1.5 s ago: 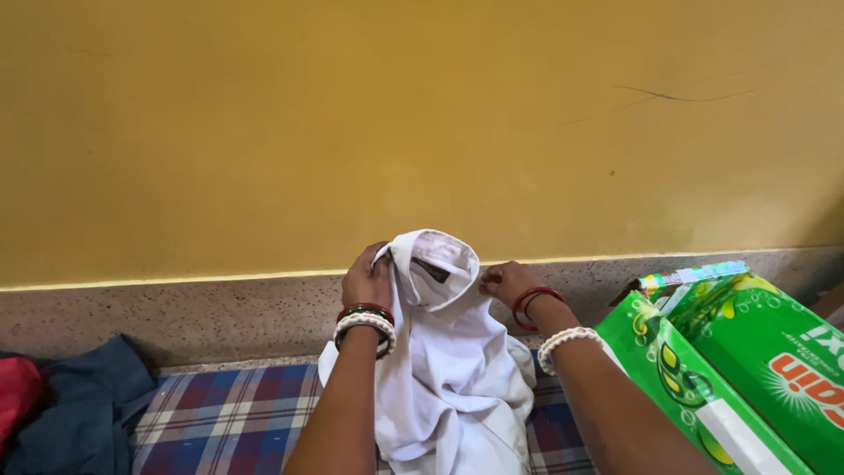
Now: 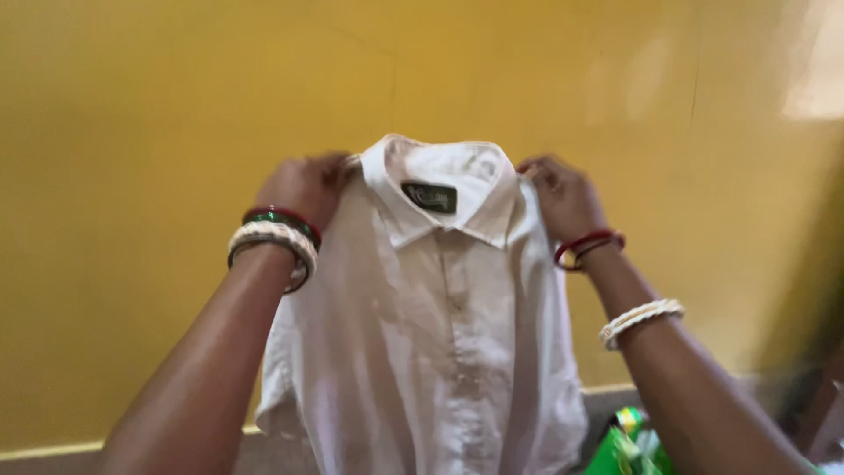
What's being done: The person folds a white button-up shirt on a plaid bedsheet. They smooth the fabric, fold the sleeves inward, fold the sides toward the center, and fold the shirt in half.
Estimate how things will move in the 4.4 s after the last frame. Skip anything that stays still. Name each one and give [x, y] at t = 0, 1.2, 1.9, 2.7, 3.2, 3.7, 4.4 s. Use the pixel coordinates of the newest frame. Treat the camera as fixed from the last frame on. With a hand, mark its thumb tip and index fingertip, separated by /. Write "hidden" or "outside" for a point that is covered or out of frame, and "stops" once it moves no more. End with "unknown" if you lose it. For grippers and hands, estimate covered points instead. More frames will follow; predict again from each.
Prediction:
white button-up shirt: [433, 336] [367, 219] [329, 228] [329, 309] [383, 471] outside outside
left hand: [344, 168]/[345, 161] outside [264, 43]/[263, 58] [170, 139]/[175, 124] [374, 311]/[378, 303] [450, 414]/[454, 405] outside/[516, 458]
right hand: [532, 170]/[525, 170] [416, 159]/[407, 163] [440, 148]/[443, 153] [388, 230]/[367, 249] [511, 406]/[505, 426] outside outside

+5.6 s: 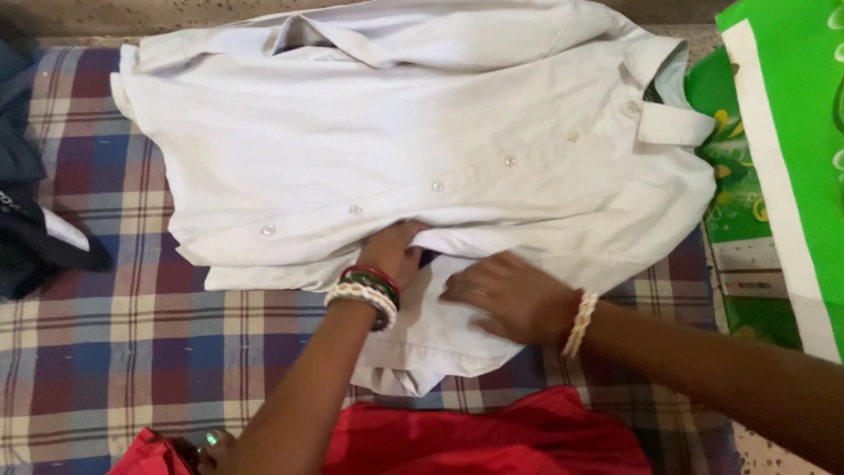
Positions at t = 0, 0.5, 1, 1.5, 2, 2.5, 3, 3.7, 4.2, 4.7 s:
white button-up shirt: [422, 172] [419, 178] [415, 177] [417, 181] [428, 153] [428, 180] [423, 150] [396, 170] [388, 160] [391, 130]
left hand: [417, 244]/[430, 226] [425, 249]/[426, 236] [469, 326]/[464, 309] [459, 313]/[448, 293] [273, 225]/[285, 197] [217, 353]/[214, 341] [199, 199]/[165, 183] [162, 118]/[154, 110] [117, 43]/[105, 47] [157, 107]/[80, 56]
right hand: [477, 325]/[445, 292] [441, 318]/[433, 302] [599, 269]/[597, 267] [494, 270]/[470, 267] [506, 244]/[491, 234] [510, 317]/[488, 312] [411, 209]/[397, 202] [335, 112]/[334, 57] [331, 29]/[343, 11] [301, 122]/[282, 76]

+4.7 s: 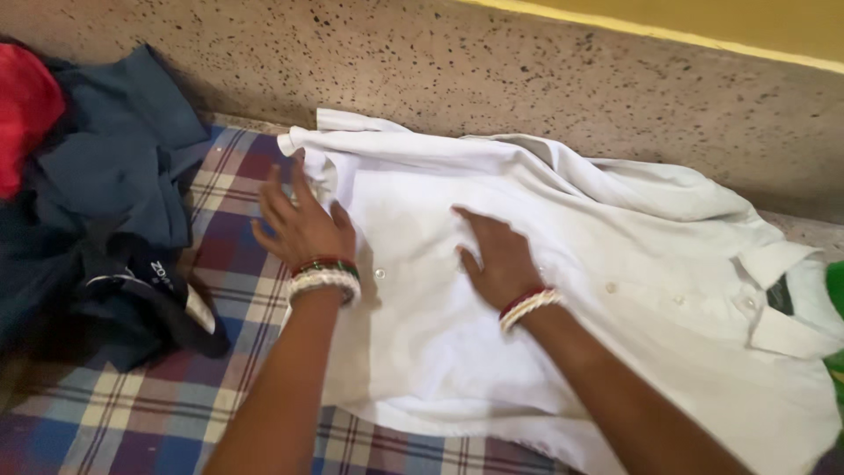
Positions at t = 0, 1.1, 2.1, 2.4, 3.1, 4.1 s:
white button-up shirt: [554, 284] [567, 301] [559, 301] [557, 306] [548, 296] [553, 298]
left hand: [335, 209]/[296, 159] [309, 282]/[312, 271] [244, 434]/[222, 433] [271, 434]/[242, 443] [297, 295]/[276, 296] [483, 340]/[493, 307]
right hand: [461, 252]/[458, 210] [407, 430]/[383, 393] [347, 437]/[346, 406] [335, 464]/[336, 456] [416, 346]/[406, 333] [479, 348]/[480, 309]

